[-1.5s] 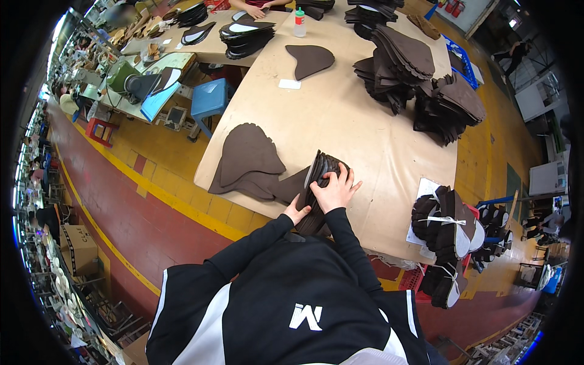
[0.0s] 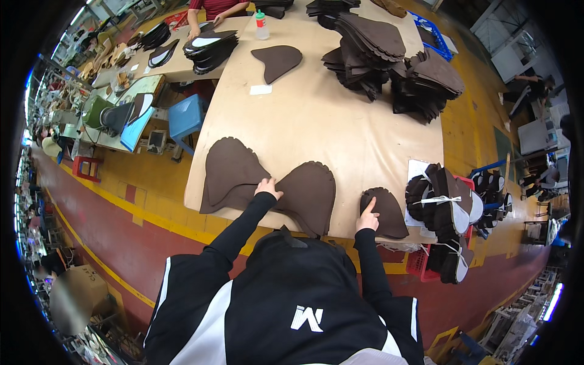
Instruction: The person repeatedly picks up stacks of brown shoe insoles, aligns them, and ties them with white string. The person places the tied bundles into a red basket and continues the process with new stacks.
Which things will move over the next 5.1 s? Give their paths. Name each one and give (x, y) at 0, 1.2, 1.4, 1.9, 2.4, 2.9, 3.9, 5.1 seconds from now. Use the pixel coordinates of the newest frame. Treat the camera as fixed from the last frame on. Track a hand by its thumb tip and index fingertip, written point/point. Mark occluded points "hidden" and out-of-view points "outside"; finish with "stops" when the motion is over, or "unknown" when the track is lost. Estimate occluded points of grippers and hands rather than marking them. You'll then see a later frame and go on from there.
thick stack of brown insoles with grey patch: (232, 168) (242, 169) (239, 171) (237, 188) (219, 181) (226, 177) (223, 179) (224, 184)
left hand: (281, 195)/(273, 177) (228, 182)/(210, 179) (228, 185)/(216, 178) (222, 195)/(216, 192) (208, 199)/(199, 175) (213, 184)/(212, 162) (207, 165)/(212, 167) (213, 192)/(211, 171)
right hand: (362, 218)/(378, 197) (274, 160)/(287, 149) (253, 173)/(271, 161) (252, 190)/(265, 188) (237, 196)/(250, 169) (239, 190)/(248, 164) (231, 189)/(242, 161) (238, 197)/(249, 169)

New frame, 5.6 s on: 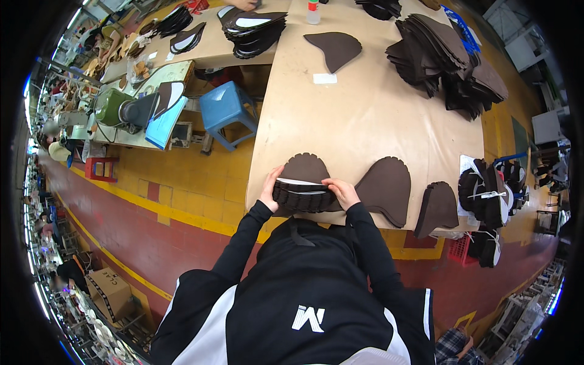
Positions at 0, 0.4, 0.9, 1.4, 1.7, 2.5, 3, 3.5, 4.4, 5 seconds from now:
thick stack of brown insoles with grey patch: (304, 197) (303, 193) (304, 196) (305, 197) (308, 203) (231, 195) (306, 187) (312, 177) (306, 183) (307, 189)
thin bunch of brown insole pieces: hidden hidden hidden hidden (349, 152) (385, 191) stops
left hand: (290, 195)/(282, 168) (291, 191)/(280, 159) (291, 192)/(284, 164) (289, 193)/(281, 163) (285, 206)/(296, 190) (217, 216)/(207, 203) (292, 197)/(291, 168) (293, 185)/(295, 155) (295, 182)/(293, 163) (289, 184)/(289, 178)
right hand: (329, 184)/(326, 180) (331, 185)/(328, 179) (331, 187)/(327, 186) (325, 183)/(322, 176) (367, 165)/(371, 159) (306, 191)/(321, 155) (325, 194)/(326, 175) (321, 191)/(342, 157) (313, 201)/(332, 167) (325, 192)/(327, 174)

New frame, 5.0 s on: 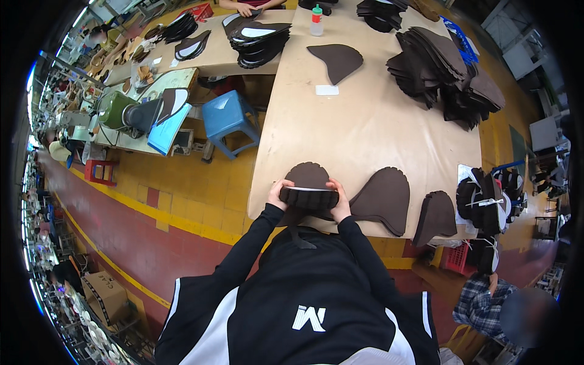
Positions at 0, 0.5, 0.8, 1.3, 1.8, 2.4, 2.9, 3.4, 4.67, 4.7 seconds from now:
thick stack of brown insoles with grey patch: (308, 198) (324, 206) (316, 190) (319, 181) (308, 181) stops
left hand: (291, 193)/(291, 187) (282, 232)/(307, 200) (287, 244)/(308, 213) (314, 220)/(296, 181) (310, 217)/(288, 185) stops
right hand: (326, 201)/(328, 184) (346, 192)/(341, 184) (332, 198)/(327, 170) (328, 171)/(327, 165) (322, 179)/(323, 172) (322, 178)/(325, 168) (318, 178)/(323, 175) (318, 178)/(321, 173) (318, 181)/(319, 181) (317, 181)/(319, 180)

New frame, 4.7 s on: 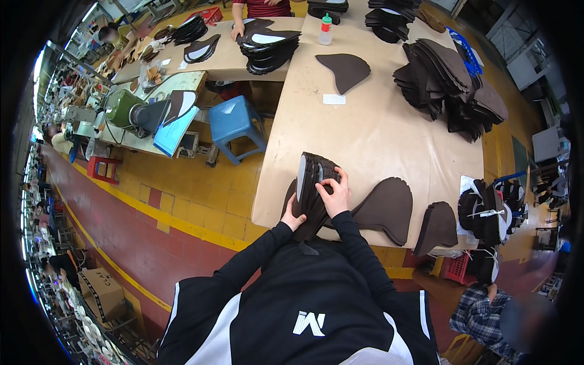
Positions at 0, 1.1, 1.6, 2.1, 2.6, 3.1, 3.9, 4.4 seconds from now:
thick stack of brown insoles with grey patch: (314, 188) (316, 186) (317, 185) (319, 183) (344, 199) (383, 227) (378, 209) (400, 208)
left hand: (307, 218)/(294, 192) (307, 215)/(294, 189) (310, 215)/(293, 190) (316, 221)/(294, 191) (305, 210)/(291, 178) (369, 227)/(361, 212) (365, 207)/(350, 202) (385, 226)/(379, 196)
right hand: (323, 186)/(324, 186) (316, 184)/(319, 181) (310, 189)/(318, 184) (309, 200)/(337, 189) (356, 221)/(365, 193) (397, 243)/(407, 228) (397, 218)/(393, 218) (414, 231)/(423, 207)

